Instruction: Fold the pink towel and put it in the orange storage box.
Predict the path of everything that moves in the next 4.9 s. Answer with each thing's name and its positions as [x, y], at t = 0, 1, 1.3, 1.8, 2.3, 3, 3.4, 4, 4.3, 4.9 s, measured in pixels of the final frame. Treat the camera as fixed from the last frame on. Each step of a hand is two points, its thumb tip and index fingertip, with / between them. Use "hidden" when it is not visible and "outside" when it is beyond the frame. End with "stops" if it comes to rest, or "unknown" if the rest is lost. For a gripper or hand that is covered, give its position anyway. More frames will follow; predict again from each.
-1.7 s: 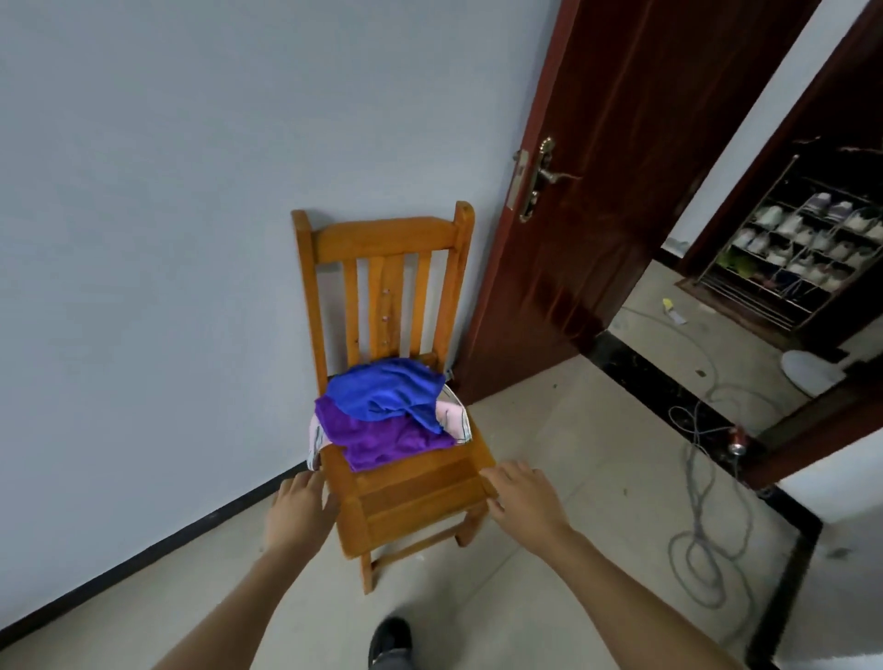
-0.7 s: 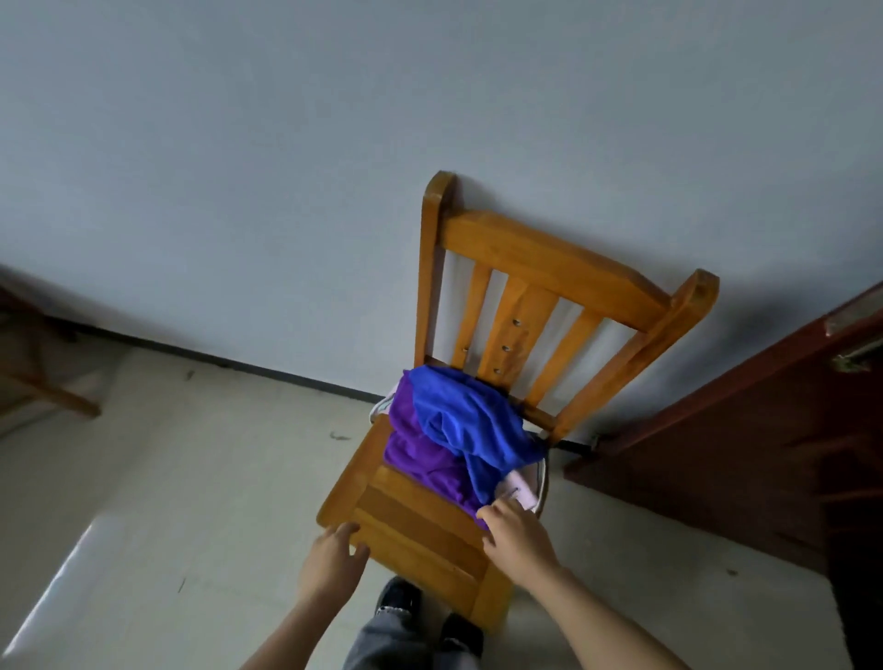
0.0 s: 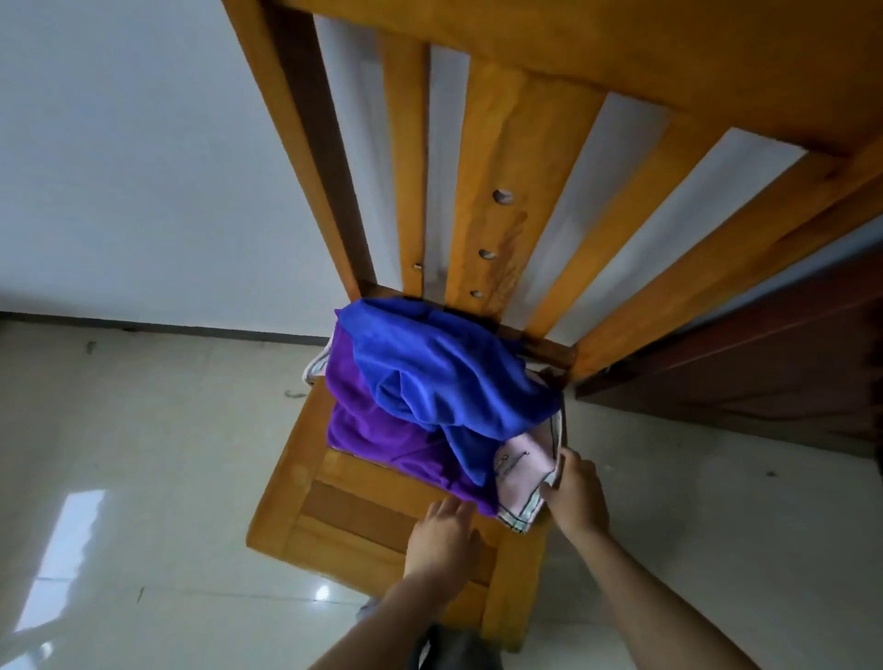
pink towel with striped edges: [524, 474] [605, 398] [514, 421] [452, 301] hidden hidden hidden hidden hidden hidden
left hand: [474, 521]/[478, 485] [616, 411]/[596, 403] [616, 233]/[631, 229] unknown
right hand: [540, 482]/[558, 453] [647, 392]/[659, 417] [643, 319]/[637, 309] unknown

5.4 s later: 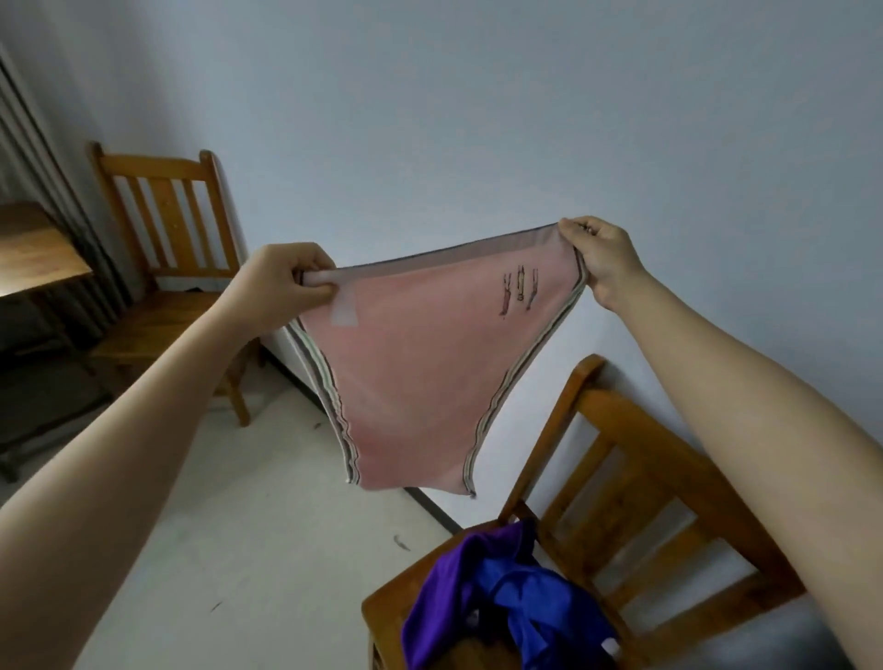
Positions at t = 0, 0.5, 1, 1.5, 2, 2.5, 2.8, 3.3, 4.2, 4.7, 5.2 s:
pink towel with striped edges: [421, 362] [632, 615] outside outside [518, 629] [509, 625] [507, 624] [508, 623] [509, 626] [506, 613] [480, 551]
left hand: [328, 287]/[335, 284] [493, 606]/[530, 608] outside outside [422, 629]/[424, 627] [403, 632]/[400, 628] [401, 623]/[402, 621] [408, 626]/[408, 625] [415, 618]/[418, 616] [403, 632]/[416, 605] [363, 582]/[370, 571]
right hand: [556, 222]/[555, 232] [734, 387]/[746, 404] [719, 589]/[717, 600] [633, 581]/[638, 595] [557, 524]/[562, 528] [516, 517]/[522, 524] [514, 520]/[520, 523] [510, 518]/[512, 519] [517, 526]/[524, 529] [532, 513]/[535, 518] [563, 485]/[548, 480]

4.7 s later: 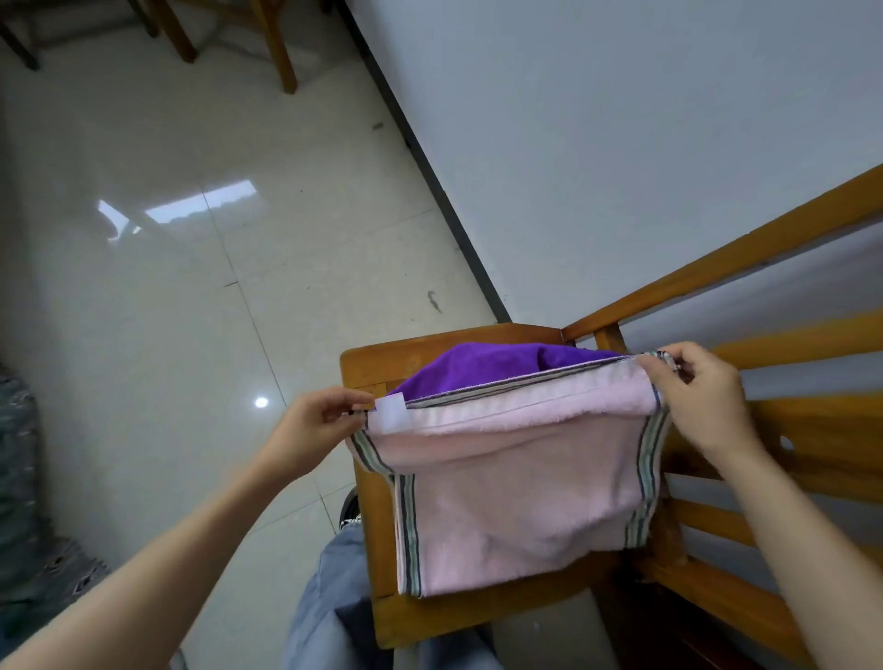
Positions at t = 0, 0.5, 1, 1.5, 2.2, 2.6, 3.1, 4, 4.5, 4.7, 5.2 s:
pink towel with striped edges: [519, 472] [508, 532] [498, 272] [483, 435] [473, 420] [479, 404] [480, 394] [484, 399] [451, 392] [430, 381] [416, 387]
left hand: [360, 418]/[385, 400] outside/[40, 377] [153, 390]/[89, 371] [315, 513]/[323, 513] [321, 429]/[327, 429] [336, 376]/[343, 371] [346, 338]/[345, 335] [434, 465]/[420, 420] [423, 457]/[423, 423] [407, 458]/[421, 431] [374, 406]/[392, 409]

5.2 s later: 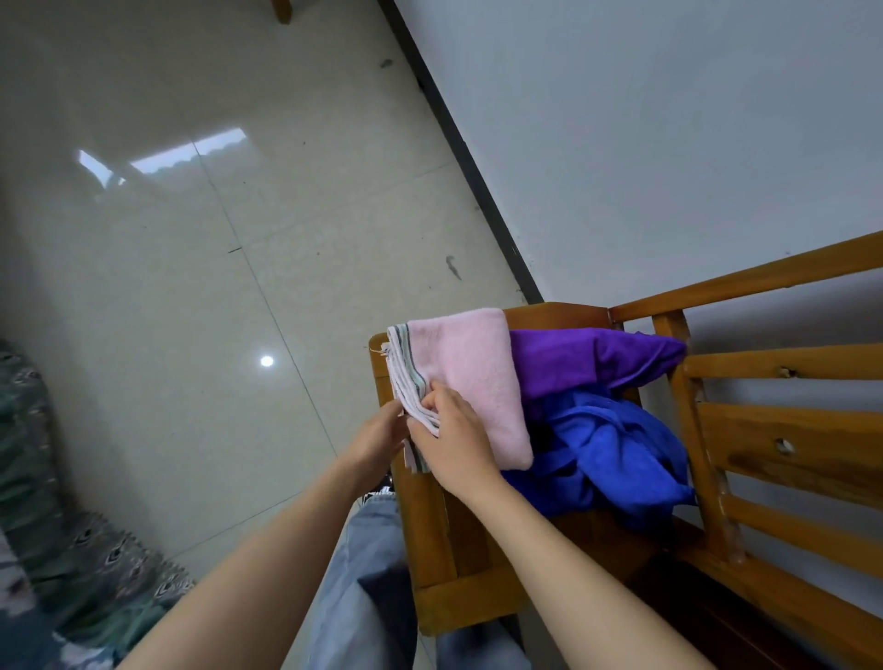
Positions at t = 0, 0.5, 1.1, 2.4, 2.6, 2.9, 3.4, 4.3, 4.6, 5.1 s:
pink towel with striped edges: [459, 380] [447, 389] [457, 388] [460, 384] [462, 395] [461, 400] [483, 393] hidden hidden hidden
left hand: [413, 399]/[431, 401] [409, 406]/[382, 368] [444, 414]/[420, 360] [443, 482]/[442, 415] [447, 489]/[442, 411] [447, 481]/[449, 443] [445, 447]/[456, 413] unknown
right hand: [411, 412]/[414, 405] [460, 444]/[470, 384] [472, 439]/[481, 376] [509, 463]/[485, 422] [501, 442]/[479, 401] [513, 499]/[484, 425] [532, 425]/[514, 409] unknown

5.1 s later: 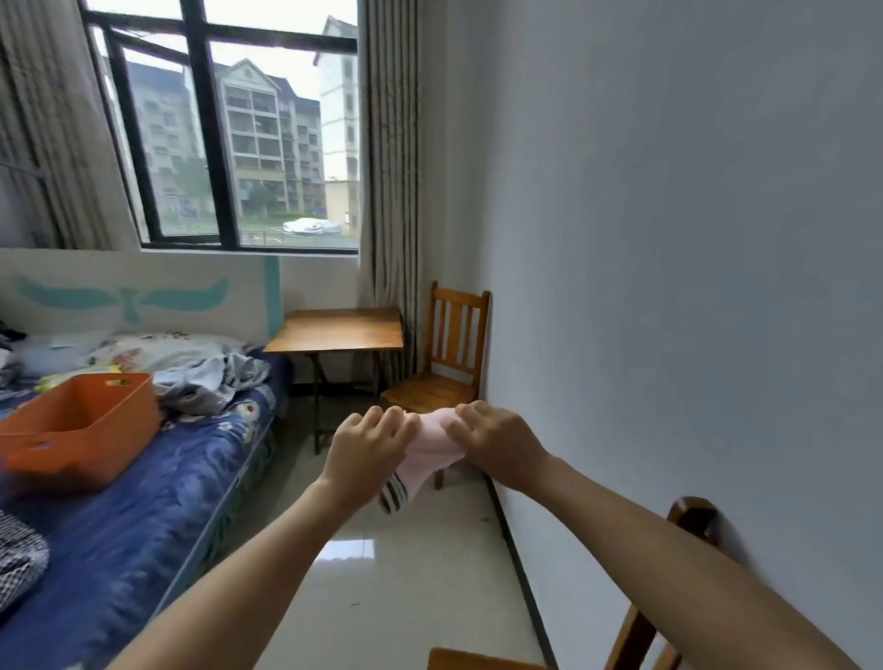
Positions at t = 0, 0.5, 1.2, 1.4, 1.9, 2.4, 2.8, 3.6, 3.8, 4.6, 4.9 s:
pink towel with striped edges: [425, 450] [160, 497] [1, 553] [79, 499] [188, 420] [207, 391] [240, 364] [210, 357] [171, 352] [87, 382] [77, 407]
left hand: [393, 436]/[402, 419] [113, 476]/[119, 459] outside [33, 489]/[42, 470] [160, 426]/[167, 397] [183, 403]/[189, 374] [223, 373]/[227, 348] [206, 367]/[197, 355] [170, 361]/[157, 348] [67, 379]/[67, 379] [80, 417]/[77, 412]
right hand: [457, 442]/[451, 416] [214, 455]/[193, 446] [63, 506]/[36, 506] [127, 461]/[110, 459] [219, 397]/[208, 394] [230, 377]/[220, 368] [266, 360]/[250, 344] [224, 343]/[208, 341] [186, 337]/[166, 335] [93, 367]/[80, 371] [108, 401]/[94, 400]

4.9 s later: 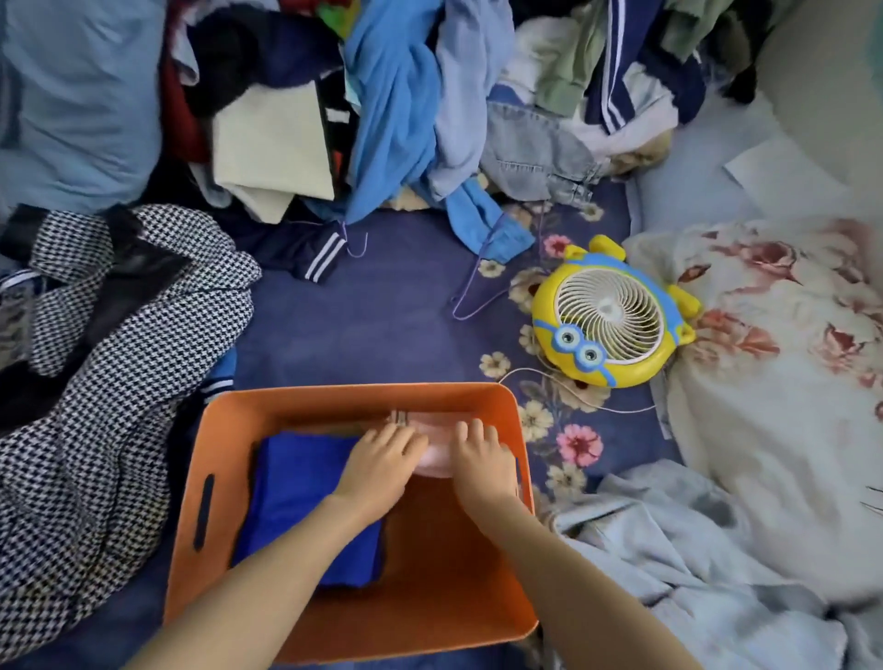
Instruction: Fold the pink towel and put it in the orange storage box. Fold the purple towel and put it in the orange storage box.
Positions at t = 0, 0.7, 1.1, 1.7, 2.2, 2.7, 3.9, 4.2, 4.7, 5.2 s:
pink towel with striped edges: [436, 445] [439, 491] [444, 519] [444, 519] [444, 519] hidden hidden hidden hidden hidden
left hand: [391, 484]/[410, 463] [411, 551]/[419, 531] [368, 563]/[380, 534] [499, 375]/[506, 319] [255, 557]/[215, 404] unknown
right hand: [461, 507]/[458, 472] [454, 523]/[451, 496] [518, 527]/[522, 540] [846, 490]/outside [748, 523]/[782, 422] unknown

